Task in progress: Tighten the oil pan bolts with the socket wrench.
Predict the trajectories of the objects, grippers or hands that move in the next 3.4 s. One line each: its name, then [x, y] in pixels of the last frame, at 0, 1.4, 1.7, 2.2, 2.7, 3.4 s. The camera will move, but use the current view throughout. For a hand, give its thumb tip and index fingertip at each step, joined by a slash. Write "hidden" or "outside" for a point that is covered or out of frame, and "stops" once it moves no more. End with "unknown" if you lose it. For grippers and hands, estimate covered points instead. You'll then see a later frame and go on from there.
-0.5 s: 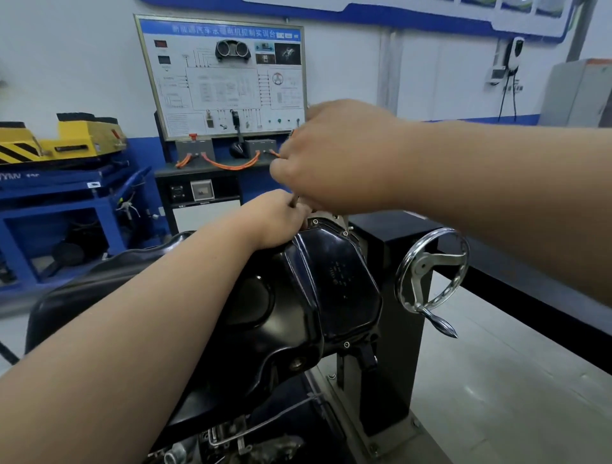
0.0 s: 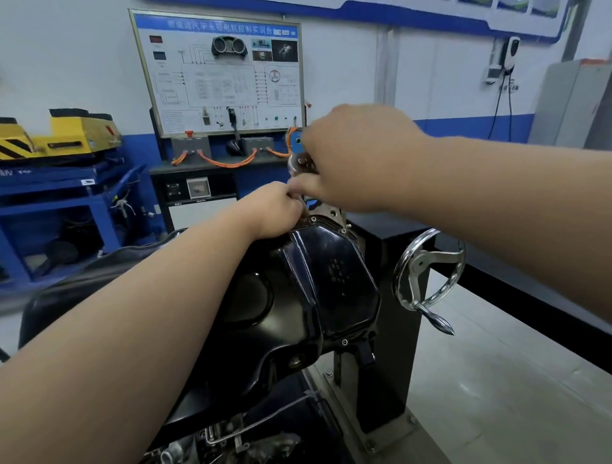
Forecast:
red-handled ratchet wrench: hidden [351, 131] [462, 277] [448, 327] outside outside
chrome socket extension bar: hidden [314, 165] [367, 214] [291, 229] outside outside
left hand: [293, 206]/[306, 219] [314, 181]/[301, 197] [317, 229]/[307, 244] [251, 261]/[245, 279] outside outside
right hand: [294, 178]/[329, 170] [329, 133]/[328, 133] [416, 175]/[402, 192] [450, 196]/[396, 206] outside outside

